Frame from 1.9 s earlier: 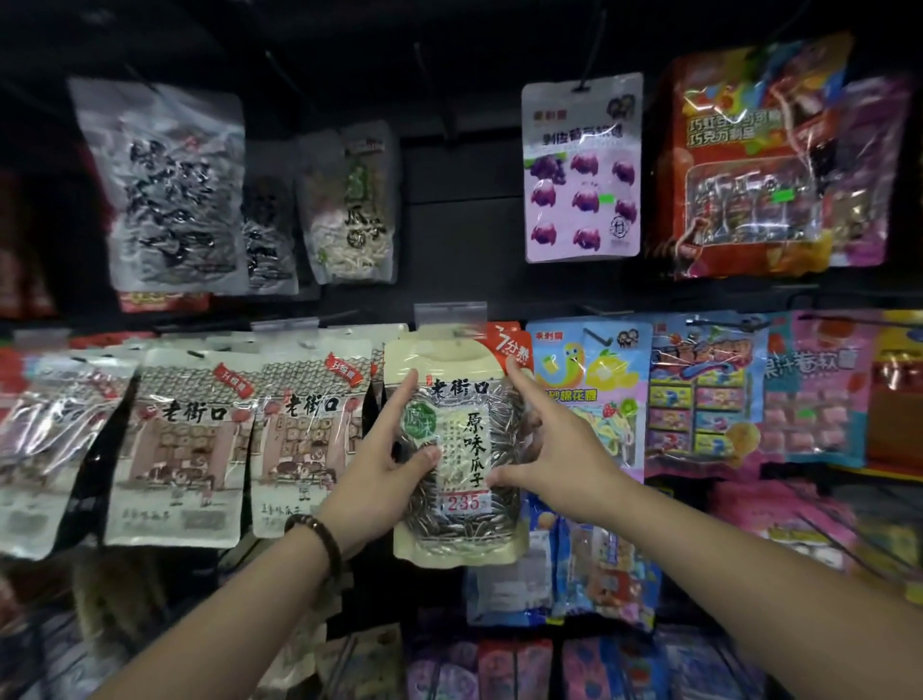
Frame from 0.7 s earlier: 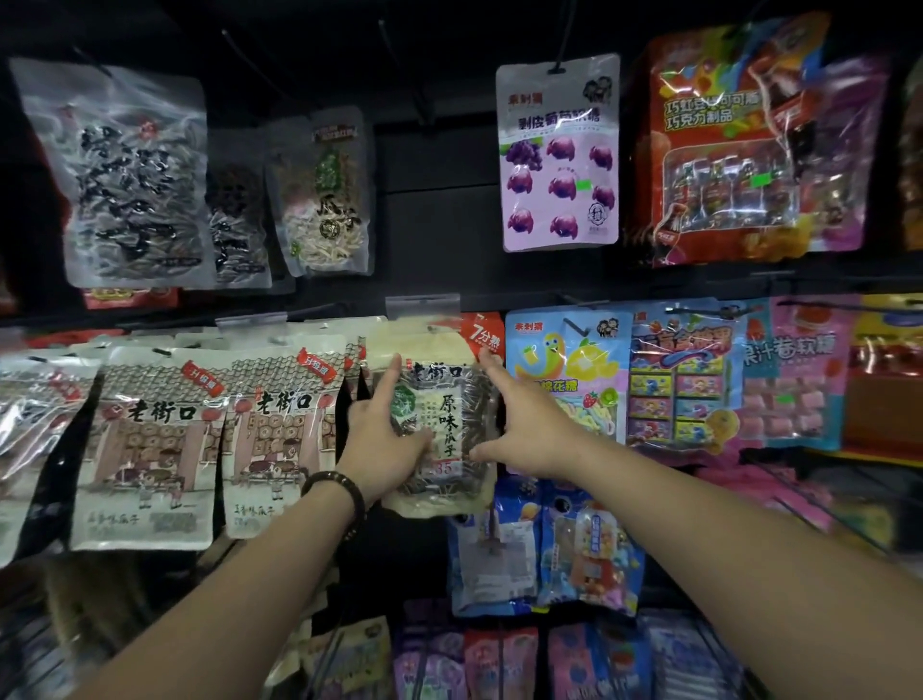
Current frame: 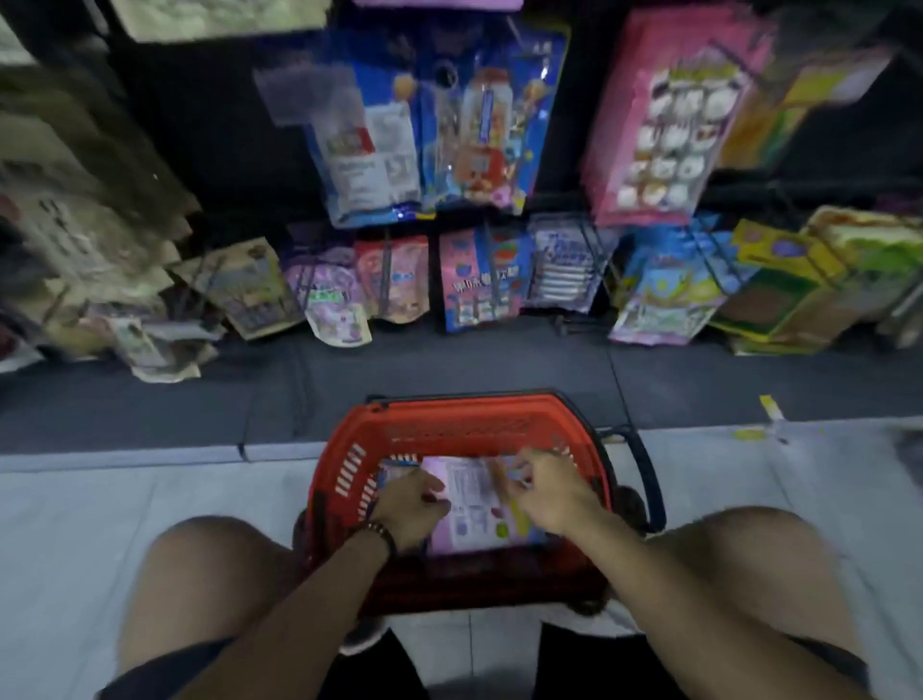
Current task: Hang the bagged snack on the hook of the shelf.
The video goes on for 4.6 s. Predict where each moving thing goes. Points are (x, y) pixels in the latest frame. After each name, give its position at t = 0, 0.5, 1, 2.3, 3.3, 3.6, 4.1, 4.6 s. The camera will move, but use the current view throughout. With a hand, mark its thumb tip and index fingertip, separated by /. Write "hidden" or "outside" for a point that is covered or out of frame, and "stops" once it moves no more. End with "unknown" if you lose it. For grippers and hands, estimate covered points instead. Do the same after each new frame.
blue and pink marshmallow bag: (483, 504) (480, 500) (479, 488) (498, 419) (458, 15) outside outside outside
left hand: (442, 508)/(438, 495) (455, 482)/(423, 469) (439, 486)/(440, 485) (465, 440)/(485, 430) outside outside outside outside
right hand: (505, 483)/(515, 484) (520, 502)/(522, 518) (510, 502)/(528, 541) (536, 433)/(560, 397) outside outside outside outside

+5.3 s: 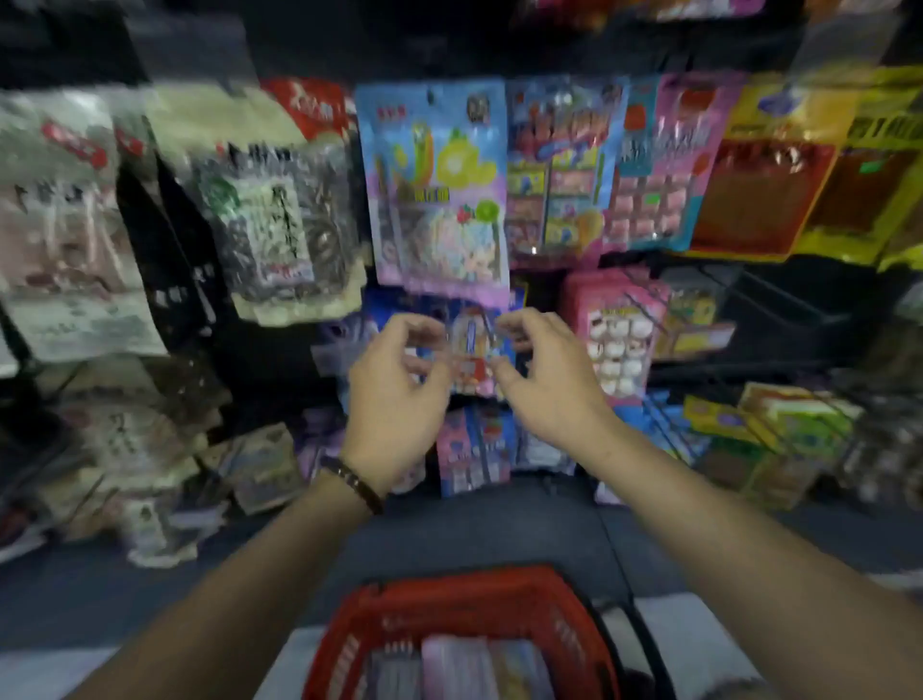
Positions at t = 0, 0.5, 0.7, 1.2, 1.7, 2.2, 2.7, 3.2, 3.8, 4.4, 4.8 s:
blue and pink marshmallow bag: (486, 673) (480, 678) (484, 673) (491, 671) (494, 667) (495, 656) (475, 614) (469, 556) (460, 377) (445, 215) (452, 227)
left hand: (442, 351)/(440, 333) (450, 699)/(418, 690) (462, 687)/(426, 678) (481, 689)/(471, 685) outside/(467, 684) (429, 660)/(414, 635) (468, 610)/(475, 593) (430, 535)/(413, 501) (433, 387)/(409, 282) (416, 233)/(383, 105) (421, 240)/(386, 117)
right hand: (495, 358)/(495, 326) outside outside (522, 699)/outside (521, 656)/(510, 677) (527, 636)/(517, 632) (485, 619)/(468, 605) (505, 559)/(516, 484) (490, 374)/(520, 273) (477, 201)/(491, 73) (481, 209)/(491, 89)

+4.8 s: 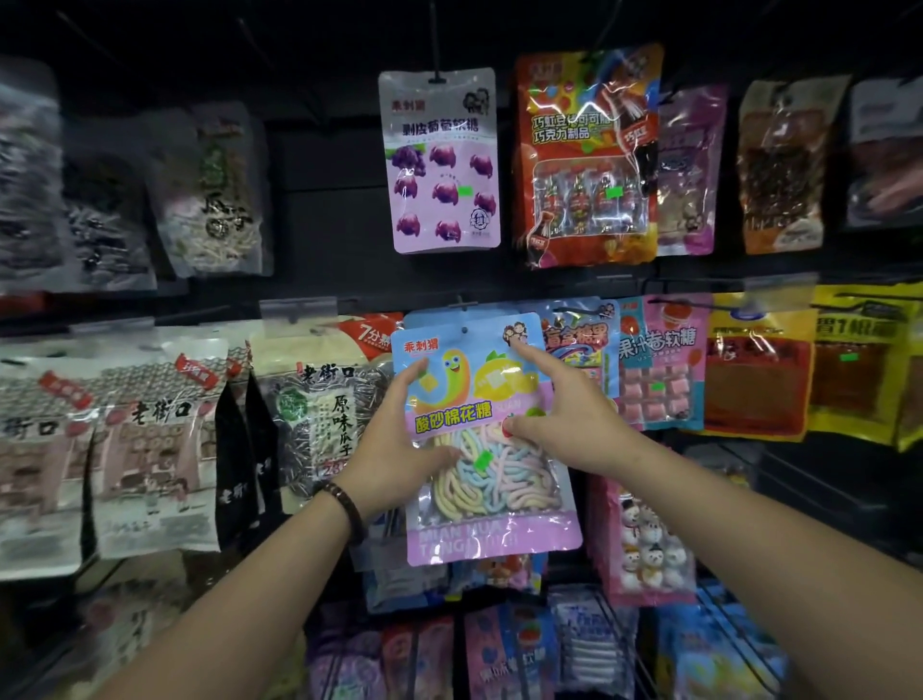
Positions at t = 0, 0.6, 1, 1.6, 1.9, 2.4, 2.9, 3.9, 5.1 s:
blue and pink marshmallow bag: (483, 437) (471, 411) (470, 418) (470, 418) (470, 418) (470, 418) (470, 418) (470, 418) hidden
blue and pink marshmallow bag: outside outside outside outside outside outside outside outside (479, 438)
left hand: (458, 453)/(432, 361) (467, 445)/(430, 360) (458, 691)/(462, 663) outside outside outside outside outside (456, 465)/(429, 350)
right hand: (508, 425)/(511, 338) (509, 437)/(511, 354) outside/(540, 674) outside outside outside outside outside (518, 446)/(516, 334)

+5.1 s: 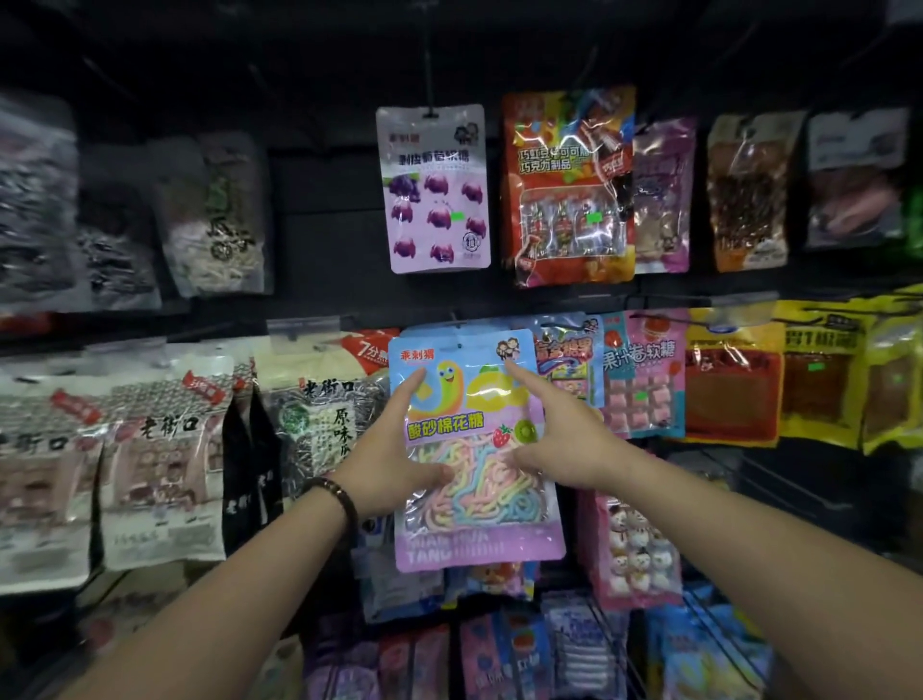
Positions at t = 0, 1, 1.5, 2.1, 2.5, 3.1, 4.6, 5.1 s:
blue and pink marshmallow bag: (473, 447) (468, 429) (466, 421) stops
dark blue candy machine bag: outside outside outside outside outside outside outside (536, 659)
left hand: (452, 472)/(426, 365) (452, 480)/(425, 392) outside outside outside outside outside (516, 684)/(489, 599)
right hand: (510, 454)/(507, 349) (519, 484)/(502, 391) outside outside outside outside outside (567, 679)/(582, 602)

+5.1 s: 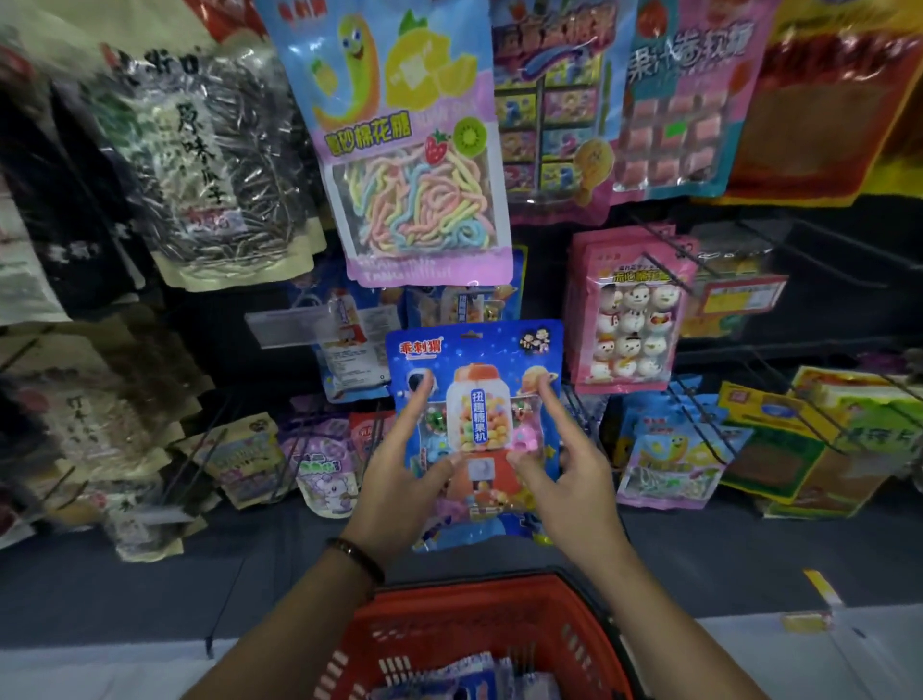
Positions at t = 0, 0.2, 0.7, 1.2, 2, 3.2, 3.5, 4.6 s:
dark blue candy machine bag: (479, 433) (479, 413) (480, 397) (479, 391) (469, 360) stops
dark blue candy machine bag: outside outside outside outside outside outside (436, 699) (441, 598)
left hand: (460, 455)/(428, 373) (459, 440)/(430, 359) (460, 419)/(431, 343) (462, 416)/(434, 342) (433, 444)/(421, 394) outside/(418, 692) outside/(403, 650) (455, 635)/(438, 581)
right hand: (518, 452)/(545, 378) (513, 434)/(542, 363) (515, 416)/(539, 345) (516, 410)/(537, 341) (524, 457)/(540, 421) outside (484, 676)/(471, 676) (429, 606)/(427, 577)

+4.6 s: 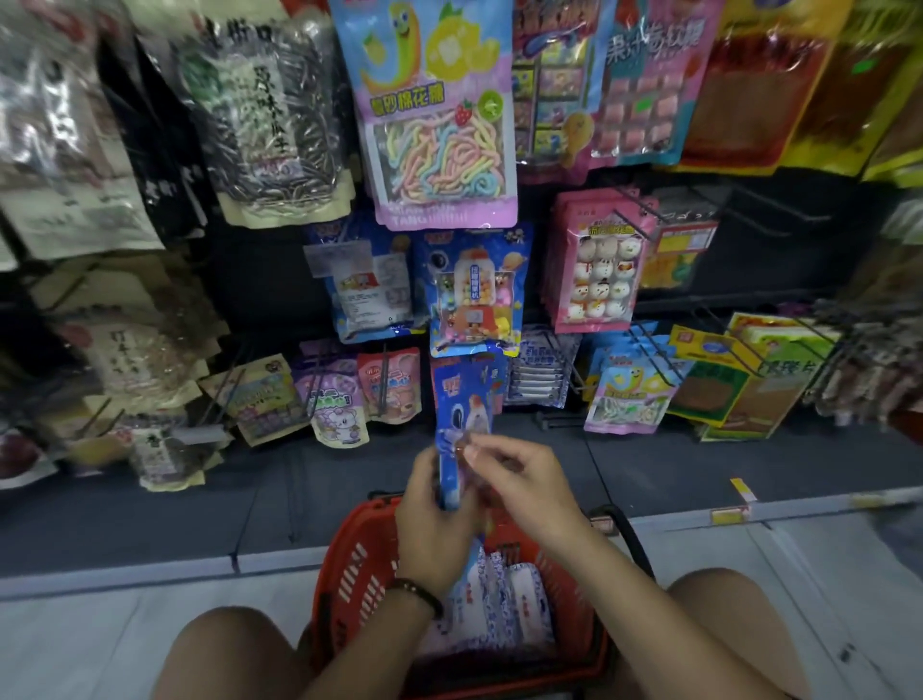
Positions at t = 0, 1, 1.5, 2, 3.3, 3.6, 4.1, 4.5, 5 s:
dark blue candy machine bag: (464, 462) (482, 356) (485, 328) (482, 317) (475, 297) stops
white bag with blue patterned border: (454, 613) (454, 613) (454, 613) (454, 613) (433, 577) (431, 576) (441, 566) (447, 535) (490, 474)
left hand: (479, 478)/(467, 442) (464, 390)/(442, 319) (467, 365)/(449, 295) (473, 349)/(449, 283) (418, 565)/(422, 563) (418, 565)/(420, 560) (404, 572)/(403, 552) (419, 536)/(426, 510) (485, 504)/(424, 454)
right hand: (465, 451)/(459, 438) (510, 387)/(527, 308) (513, 357)/(528, 281) (510, 344)/(523, 272) (485, 617)/(491, 627) (465, 614)/(474, 620) (478, 574)/(475, 570) (492, 482)/(482, 470) (507, 481)/(509, 467)

